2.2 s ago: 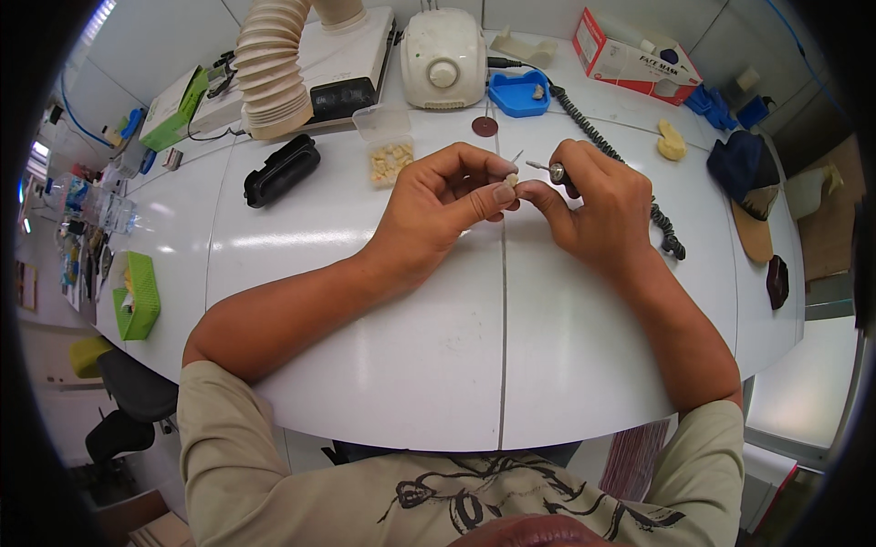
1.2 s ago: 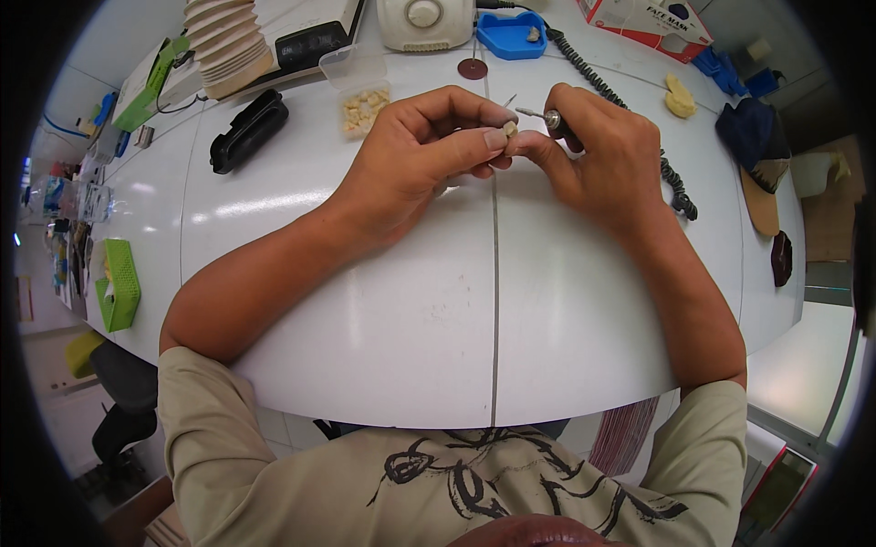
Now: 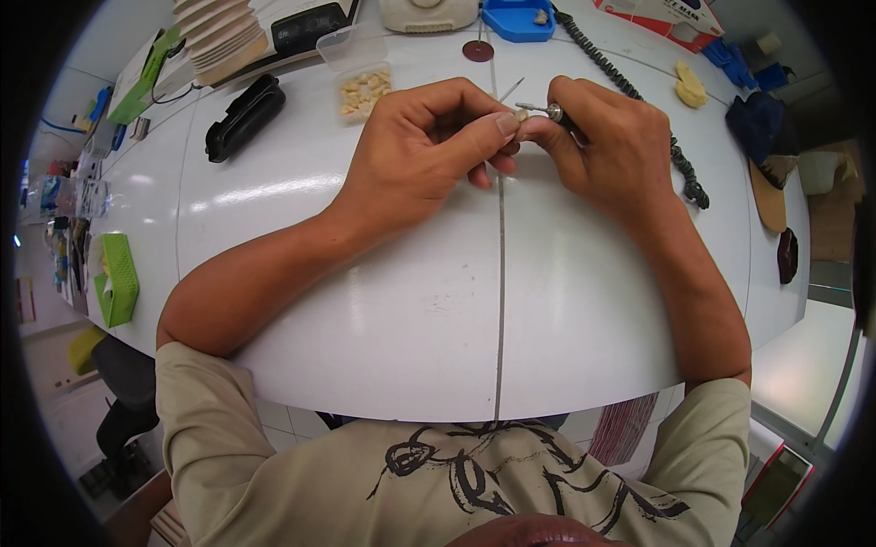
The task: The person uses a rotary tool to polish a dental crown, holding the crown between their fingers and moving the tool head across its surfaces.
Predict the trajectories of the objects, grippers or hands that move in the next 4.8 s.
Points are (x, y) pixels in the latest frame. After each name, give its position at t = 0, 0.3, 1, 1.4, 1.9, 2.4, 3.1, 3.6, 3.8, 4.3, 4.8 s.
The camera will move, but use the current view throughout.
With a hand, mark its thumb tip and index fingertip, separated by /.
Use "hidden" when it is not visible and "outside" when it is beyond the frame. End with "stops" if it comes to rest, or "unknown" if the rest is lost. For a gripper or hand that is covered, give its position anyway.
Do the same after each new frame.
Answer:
left hand: (511, 121)/(517, 132) (509, 119)/(512, 138) (517, 122)/(519, 140) (519, 124)/(518, 140) (527, 130)/(528, 146) (529, 129)/(531, 146) (530, 131)/(526, 148) (530, 129)/(526, 147) (528, 128)/(525, 148) (527, 122)/(521, 146) (522, 118)/(523, 144)
right hand: (517, 127)/(566, 119) (517, 129)/(565, 121) (519, 134)/(571, 127) (523, 137)/(571, 130) (523, 133)/(579, 135) stops

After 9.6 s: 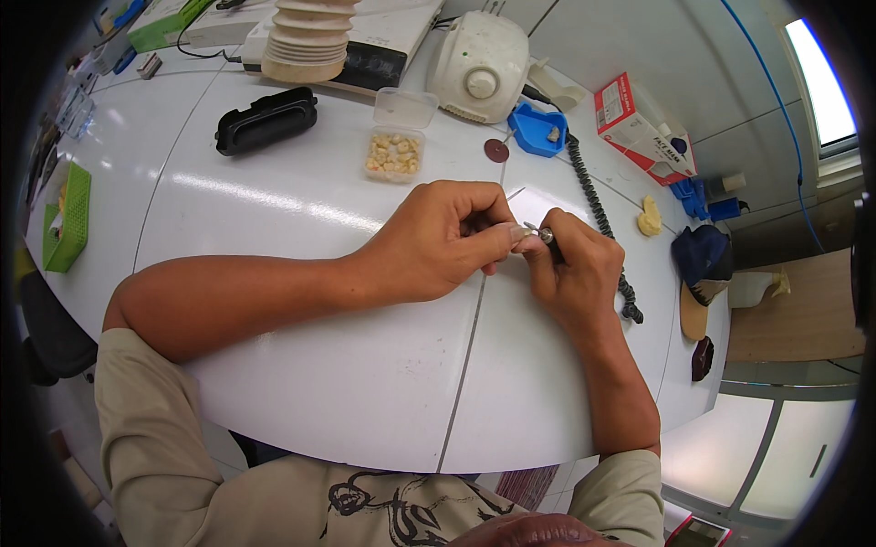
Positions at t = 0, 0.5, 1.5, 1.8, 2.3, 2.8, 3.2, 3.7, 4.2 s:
small ivory dental crown: (524, 231) (527, 231) (526, 220) (522, 220) (524, 229) (520, 226) (509, 213) (515, 213) (518, 217)
rotary tool handpiece with coiled cord: (550, 239) (551, 240) (562, 238) (571, 262) (559, 276) (561, 279) (560, 255) (559, 235) (571, 232)
left hand: (523, 240)/(511, 250) (521, 241)/(509, 251) (520, 226)/(510, 234) (516, 222)/(511, 226) (515, 229)/(515, 223) (517, 234)/(518, 211) (510, 225)/(522, 207) (509, 213)/(516, 206) (512, 222)/(519, 206)
right hand: (512, 234)/(552, 248) (513, 234)/(555, 245) (513, 231)/(561, 244) (526, 233)/(553, 229) (532, 242)/(534, 221) (531, 244)/(533, 226) (522, 238)/(546, 228) (524, 226)/(551, 222) (516, 229)/(566, 230)

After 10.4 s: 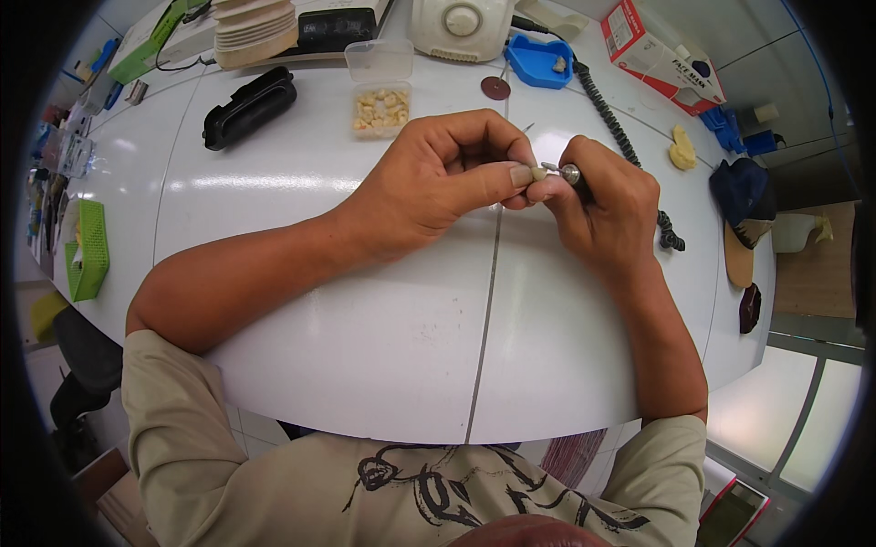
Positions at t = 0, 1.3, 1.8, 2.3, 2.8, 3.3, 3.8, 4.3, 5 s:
small ivory dental crown: (539, 174) (543, 185) stops
left hand: (525, 176)/(531, 168) (527, 189)/(532, 179) (524, 194)/(528, 187) stops
right hand: (513, 189)/(575, 183) (511, 204)/(574, 189) (508, 216)/(577, 197) (507, 215)/(572, 194) unknown

